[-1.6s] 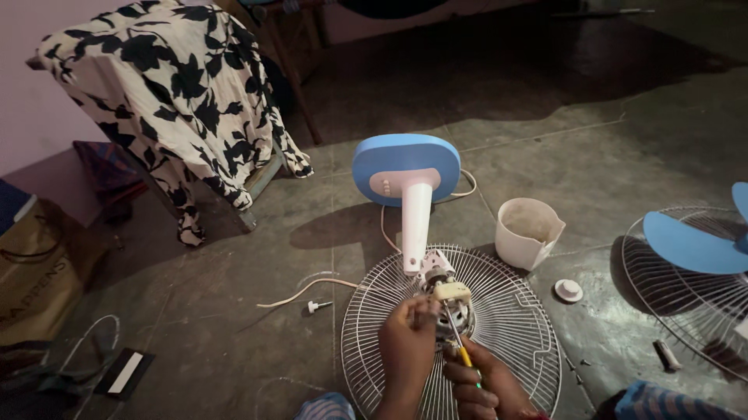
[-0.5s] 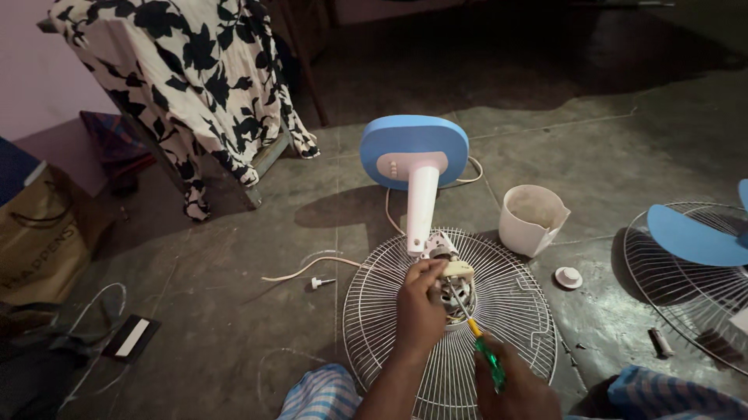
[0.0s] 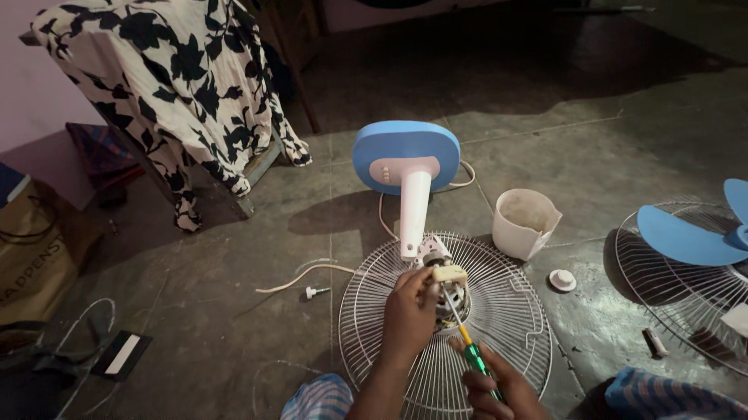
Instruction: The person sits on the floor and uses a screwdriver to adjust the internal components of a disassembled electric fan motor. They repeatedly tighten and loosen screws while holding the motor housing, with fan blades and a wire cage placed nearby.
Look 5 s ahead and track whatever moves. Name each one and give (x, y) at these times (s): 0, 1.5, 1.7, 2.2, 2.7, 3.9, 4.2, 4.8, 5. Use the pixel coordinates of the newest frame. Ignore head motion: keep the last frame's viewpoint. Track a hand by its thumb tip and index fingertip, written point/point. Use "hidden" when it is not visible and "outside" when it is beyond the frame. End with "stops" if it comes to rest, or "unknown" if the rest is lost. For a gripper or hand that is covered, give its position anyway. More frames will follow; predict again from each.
green and yellow screwdriver: (467, 339) (470, 334) (467, 336) (435, 368) (577, 273) (553, 236) (506, 264) (511, 264) (513, 264)
left hand: (437, 290)/(432, 275) (428, 293)/(427, 262) (424, 298)/(425, 264) (432, 291)/(430, 268) (447, 291)/(434, 269) (439, 301)/(437, 275) (435, 299)/(435, 275) (442, 304)/(434, 281) (441, 303)/(434, 281)
right hand: (488, 344)/(464, 348) (474, 351)/(482, 336) (470, 349)/(474, 342) (440, 333)/(436, 357) (564, 278)/(570, 295) (527, 272)/(527, 277) (474, 290)/(492, 297) (481, 293)/(492, 296) (483, 294)/(500, 296)

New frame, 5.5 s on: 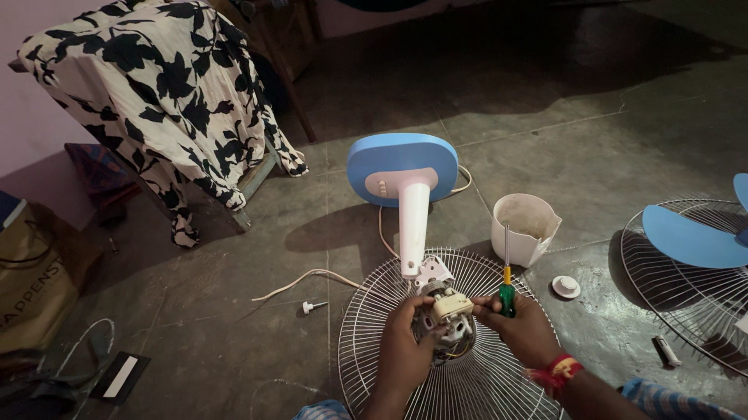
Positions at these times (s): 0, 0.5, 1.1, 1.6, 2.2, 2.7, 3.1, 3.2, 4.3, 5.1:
green and yellow screwdriver: (507, 276) (557, 274) (587, 275) (507, 295) (493, 313) (490, 314) (490, 312) (490, 313) (459, 299) (451, 293)
fan motor with cream gearbox: (450, 318) (447, 318) (446, 321) (446, 318) (443, 319) (443, 318) (443, 317) (443, 318) (440, 324) (451, 340)
left hand: (443, 332)/(429, 301) (443, 331)/(427, 310) (443, 331)/(425, 312) (442, 328)/(418, 308) (442, 326)/(419, 308) (441, 327)/(419, 308) (442, 328)/(419, 308) (442, 328)/(418, 309) (432, 328)/(410, 300) (456, 304)/(454, 283)
right hand: (480, 310)/(496, 313) (554, 301)/(561, 305) (561, 293)/(574, 313) (532, 313)/(525, 299) (483, 320)/(488, 303) (484, 317)/(488, 301) (483, 317)/(486, 302) (483, 319)/(487, 303) (447, 316)/(467, 305) (453, 317)/(438, 294)

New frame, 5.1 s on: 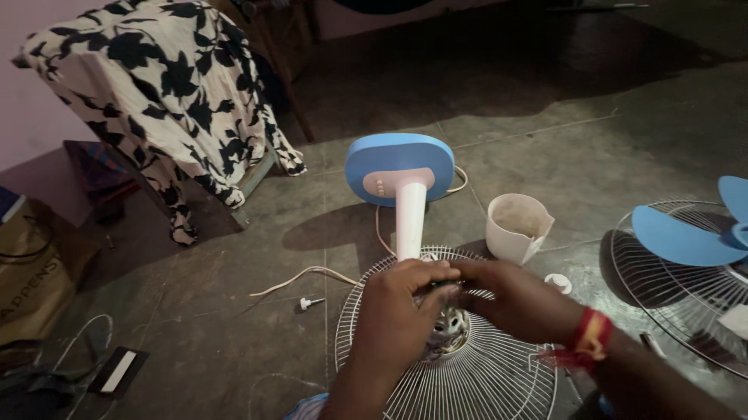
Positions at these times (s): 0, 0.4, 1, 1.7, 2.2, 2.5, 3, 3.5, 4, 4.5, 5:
green and yellow screwdriver: (450, 283) (453, 287) (459, 281) (519, 266) (499, 287) (489, 307) (484, 312) (474, 312) stops
left hand: (455, 293)/(453, 273) (479, 296)/(465, 267) (483, 286)/(471, 263) (431, 317)/(424, 285) (432, 316)/(424, 292) (433, 317)/(425, 294) (436, 321)/(425, 298) (432, 323)/(420, 305) (433, 335)/(429, 324) (431, 335)/(424, 326) (419, 314)/(415, 300)
right hand: (451, 307)/(438, 285) (449, 308)/(455, 278) (461, 304)/(458, 273) (494, 251)/(500, 275) (476, 290)/(496, 307) (474, 322)/(492, 327) (464, 330)/(477, 332) (459, 319)/(459, 321) (458, 318)/(460, 318) (453, 321)/(463, 319) (450, 324)/(457, 315)

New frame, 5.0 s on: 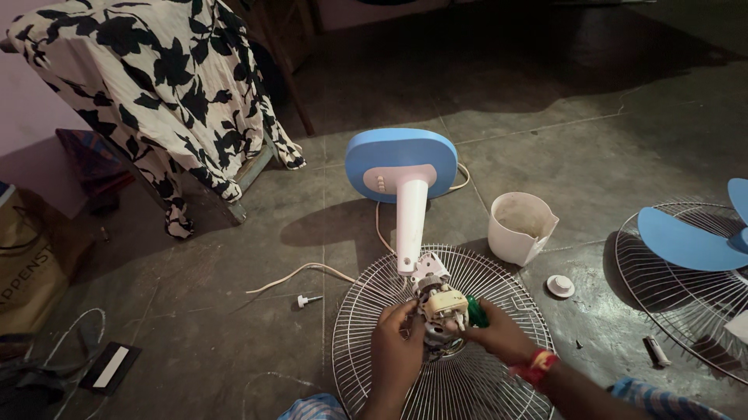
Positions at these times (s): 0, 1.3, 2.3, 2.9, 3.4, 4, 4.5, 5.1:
green and yellow screwdriver: (478, 315) (476, 317) (510, 294) (480, 303) (481, 305) (479, 303) (476, 311) (454, 312)
left hand: (420, 317)/(416, 303) (429, 320)/(423, 305) (438, 331)/(426, 319) (439, 330)/(426, 318) (440, 331)/(426, 320) (437, 331)/(426, 318) (438, 330)/(426, 316) (488, 322)/(466, 290)
right hand: (452, 327)/(458, 317) (449, 331)/(458, 317) (510, 300)/(503, 276) (470, 313)/(467, 300) (471, 317)/(466, 302) (467, 317)/(464, 303) (465, 331)/(457, 313) (453, 323)/(455, 303)

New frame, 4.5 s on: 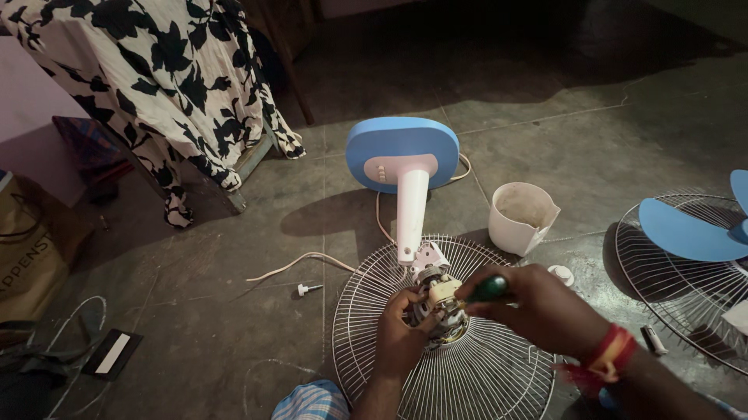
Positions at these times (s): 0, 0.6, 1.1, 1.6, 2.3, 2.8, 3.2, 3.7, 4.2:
green and yellow screwdriver: (477, 295) (456, 296) (470, 289) (457, 283) (464, 278) (469, 281) (477, 273) (469, 286) (475, 281)
left hand: (440, 316)/(428, 302) (489, 303)/(468, 273) (473, 287)/(495, 257) (483, 292)/(465, 270) (474, 288)/(462, 266) (433, 317)/(430, 307) (426, 315)/(423, 298) (436, 320)/(429, 294) (428, 318)/(424, 292)
right hand: (467, 315)/(458, 297) (455, 307)/(457, 288) (467, 308)/(449, 279) (455, 313)/(450, 282) (460, 309)/(452, 295) (457, 299)/(449, 291) (466, 285)/(461, 282) (456, 302)/(452, 295) (461, 294)/(458, 291)

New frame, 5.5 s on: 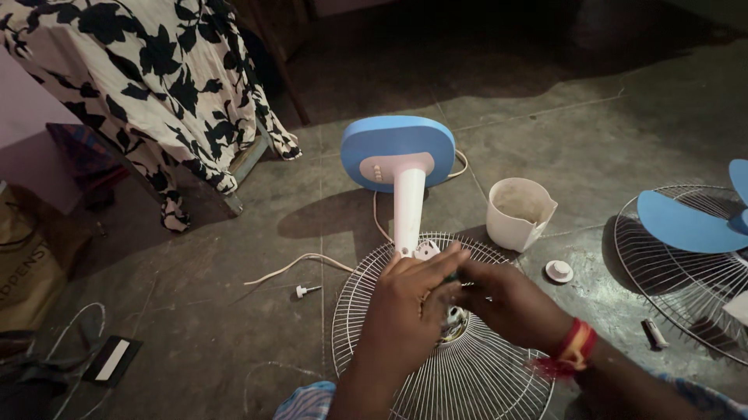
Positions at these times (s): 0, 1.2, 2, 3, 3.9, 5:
green and yellow screwdriver: (450, 281) (448, 283) (455, 283) (458, 289) (539, 241) (513, 295)
fan motor with cream gearbox: (450, 318) hidden hidden hidden (442, 301) (440, 304)
left hand: (455, 290)/(465, 253) (471, 287)/(451, 276) (470, 283)/(460, 261) (479, 291)/(481, 263) (428, 318)/(430, 279) (417, 312)/(418, 309)
right hand: (452, 302)/(437, 272) (447, 314)/(442, 277) (456, 301)/(451, 266) (464, 307)/(441, 268) (529, 220)/(521, 224) (512, 319)/(524, 324)

